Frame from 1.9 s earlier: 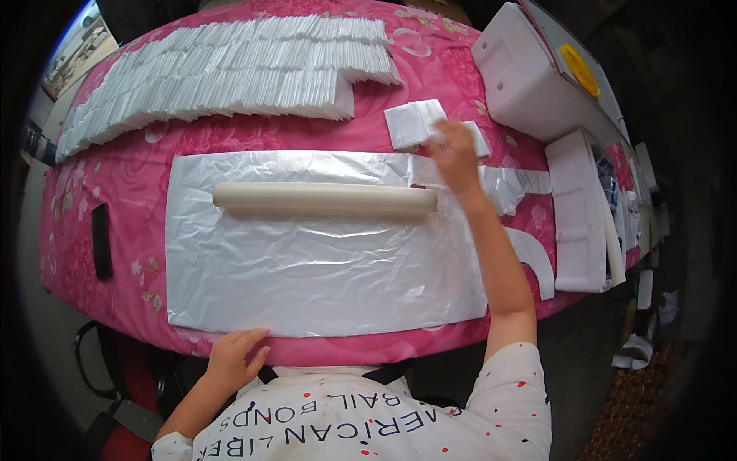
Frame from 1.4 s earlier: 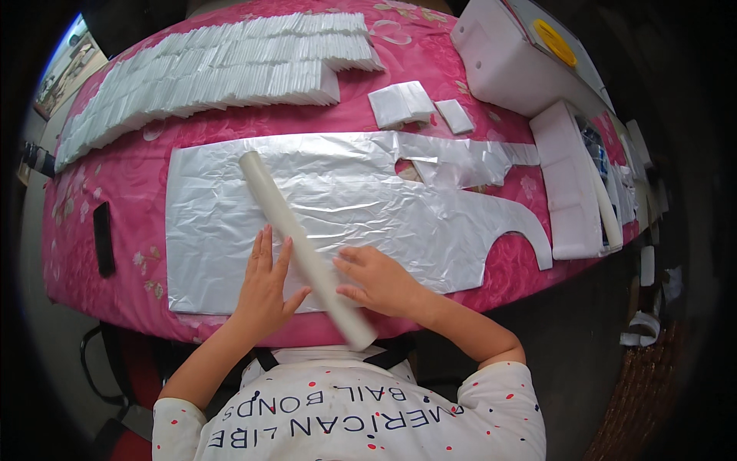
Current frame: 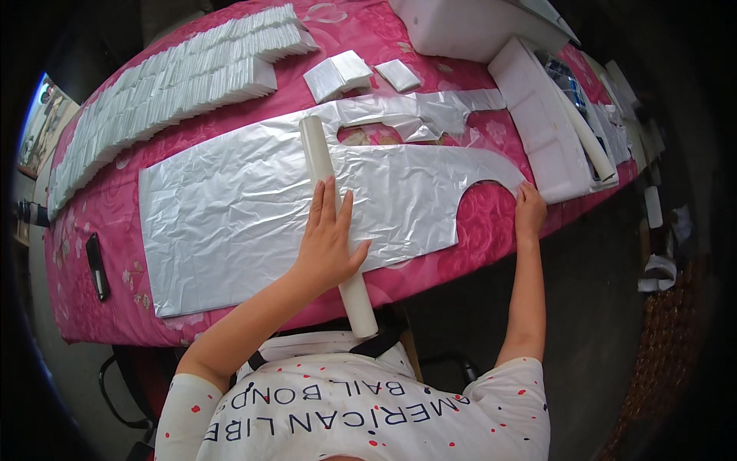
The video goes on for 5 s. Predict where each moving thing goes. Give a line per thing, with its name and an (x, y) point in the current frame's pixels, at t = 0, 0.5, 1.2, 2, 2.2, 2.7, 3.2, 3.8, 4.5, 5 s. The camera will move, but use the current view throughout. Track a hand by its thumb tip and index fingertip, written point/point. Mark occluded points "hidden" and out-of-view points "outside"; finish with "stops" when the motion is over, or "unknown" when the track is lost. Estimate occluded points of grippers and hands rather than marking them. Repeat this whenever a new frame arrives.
white plastic pipe: (335, 226) (332, 225) (340, 226) (335, 224) (335, 224) (335, 224) (335, 224) (335, 224) (332, 231) (199, 264)
translucent white plastic bag: (299, 205) (292, 211) (261, 220) (249, 214) (251, 214) (258, 213) (228, 213) (218, 216) (231, 220) (180, 252)
left hand: (364, 241)/(349, 192) (351, 238)/(352, 226) (170, 244)/(166, 230) (328, 231)/(321, 193) (329, 231)/(321, 194) (329, 234)/(323, 194) (331, 231)/(325, 194) (321, 237)/(315, 196) (289, 147)/(294, 146) (146, 295)/(150, 288)
right hand: (521, 189)/(524, 183) (346, 276)/(344, 263) (351, 320)/(370, 311) (335, 225)/(363, 236) (325, 139)/(333, 160) (486, 85)/(476, 76) (181, 219)/(173, 196) (194, 256)/(187, 242) (335, 253)/(317, 216) (208, 305)/(185, 285)

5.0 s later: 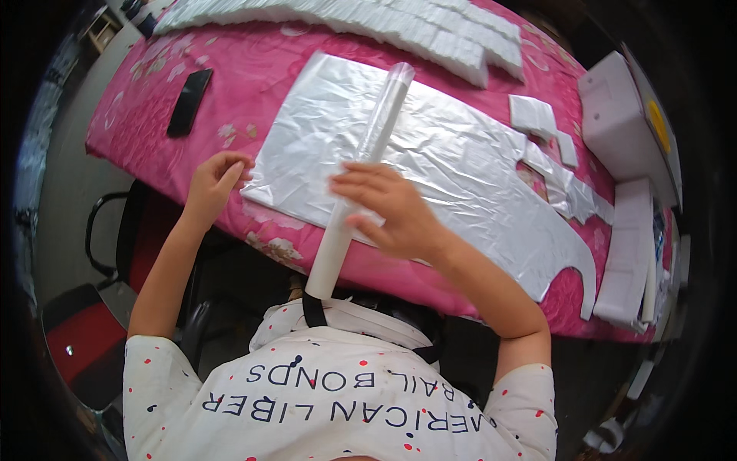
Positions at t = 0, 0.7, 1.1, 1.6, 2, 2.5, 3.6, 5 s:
white plastic pipe: (359, 179) (285, 156) (288, 141) (344, 143) (358, 145) (337, 243) (366, 257) (414, 206)
translucent white plastic bag: (363, 156) (291, 130) (299, 104) (352, 119) (368, 123) (364, 217) (462, 211) (437, 187)
left hand: (243, 164)/(251, 160) (276, 247)/(264, 219) (281, 243)/(295, 217) (247, 240)/(334, 245) (295, 200)/(337, 211) (310, 280)/(307, 284) (293, 302)/(289, 296) (392, 308)/(412, 255)
right hand: (344, 224)/(329, 187) (265, 138)/(295, 108) (300, 153)/(297, 142) (337, 197)/(303, 167) (320, 227)/(328, 214) (434, 190)/(433, 186) (530, 177)/(527, 179) (425, 233)/(436, 197)

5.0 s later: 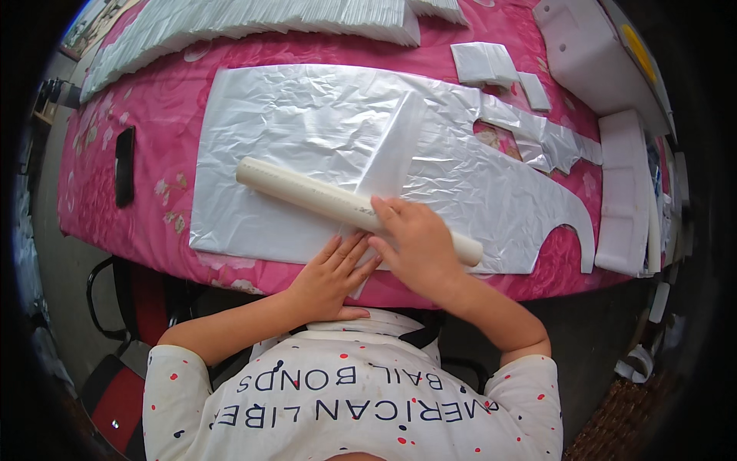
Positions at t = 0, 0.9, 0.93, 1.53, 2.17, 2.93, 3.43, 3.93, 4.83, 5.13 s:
white plastic pipe: (357, 211) (379, 220) (379, 209) (412, 114) stops
translucent white plastic bag: (382, 179) (382, 195) (384, 185) (379, 216) (382, 231) (390, 180) (382, 219) (385, 190) (381, 187) (381, 185)
left hand: (369, 314)/(375, 255) (370, 310)/(398, 275) (369, 307)/(398, 275) (349, 303)/(377, 287) (367, 250)/(372, 209) (372, 222)/(383, 183) (354, 251)/(378, 224) (367, 197)/(350, 155) (380, 221)/(345, 151) (285, 264)/(277, 226)
right hand: (378, 236)/(380, 194) (416, 230)/(399, 201) (418, 218)/(401, 189) (413, 230)/(383, 209) (405, 232)/(397, 221) (409, 200)/(409, 171) (404, 231)/(386, 221) (397, 197)/(401, 206) (382, 190)/(398, 152) (345, 204)/(377, 143)

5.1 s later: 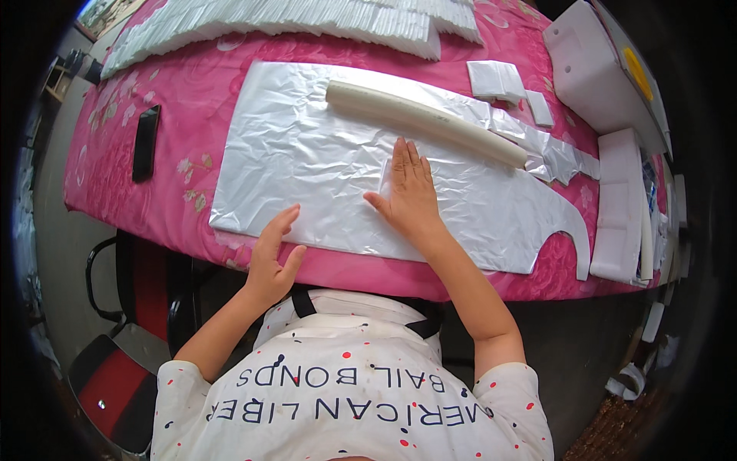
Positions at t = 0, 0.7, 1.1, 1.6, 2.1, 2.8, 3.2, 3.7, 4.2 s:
translucent white plastic bag: (397, 182) (325, 280) (342, 282) (351, 296) (412, 219) (473, 82) (477, 71) (486, 81) hidden
left hand: (304, 248)/(299, 211) (327, 290)/(327, 289) (335, 288)/(336, 276) (336, 276)/(339, 273) (384, 242)/(388, 185) (468, 81)/(459, 86) (482, 73)/(474, 80) (486, 85)/(476, 85) (493, 84)/(482, 79)
right hand: (362, 198)/(397, 144) (318, 306)/(322, 238) (360, 278)/(354, 264) (370, 281)/(364, 271) (418, 228)/(421, 192) (509, 88)/(517, 91) (496, 87)/(506, 90) (532, 107)/(544, 111) (509, 78)/(513, 80)

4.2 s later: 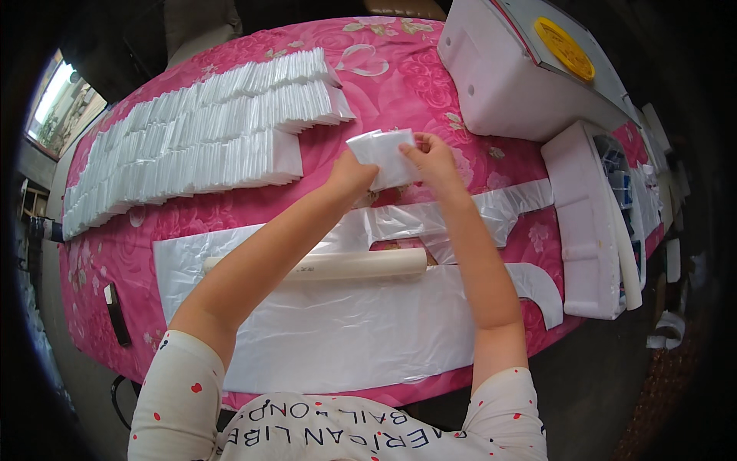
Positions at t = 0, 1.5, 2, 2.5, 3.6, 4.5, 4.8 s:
stack of folded white bags: (386, 159) (352, 315) (331, 404) (316, 358) (320, 143) (312, 148) (312, 147)
left hand: (383, 163)/(374, 157) (360, 347)/(333, 299) (313, 404)/(340, 370) (320, 373)/(303, 333) (290, 224)/(272, 179) (304, 179)/(291, 137) (304, 183)/(291, 138)
right hand: (402, 144)/(413, 136) (339, 338)/(351, 286) (352, 419)/(311, 398) (333, 391)/(333, 324) (332, 162)/(336, 140) (318, 177)/(326, 126) (321, 178)/(325, 127)

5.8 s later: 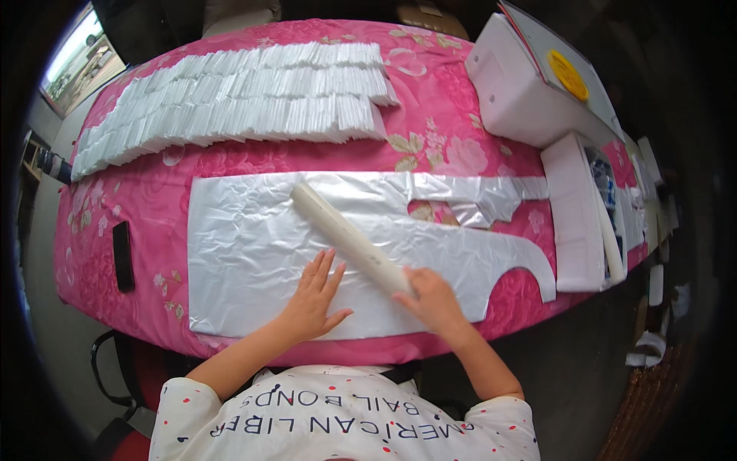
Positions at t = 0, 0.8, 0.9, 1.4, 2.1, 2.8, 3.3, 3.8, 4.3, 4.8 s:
white plastic pipe: (359, 250) (396, 297) (399, 298) (397, 302) (405, 294) (404, 293) (404, 293) (404, 293) (403, 291) (307, 294)
translucent white plastic bag: (340, 256) (347, 254) (350, 256) (335, 262) (317, 264) (310, 257) (312, 258) (301, 253) (299, 256) (289, 267)
left hand: (348, 310)/(342, 264) (404, 323)/(405, 277) (407, 322)/(412, 277) (303, 286)/(306, 287) (386, 297)/(391, 261) (384, 300)/(386, 260) (385, 301)/(387, 261) (390, 298)/(391, 260) (368, 185)/(384, 194) (218, 251)/(231, 240)
right hand: (400, 295)/(404, 270) (544, 275)/(546, 269) (541, 275)/(542, 272) (385, 356)/(397, 342) (396, 368)/(411, 366) (482, 179)/(478, 171) (383, 200)/(382, 171) (251, 309)/(239, 273) (412, 316)/(408, 282) (256, 342)/(243, 317)

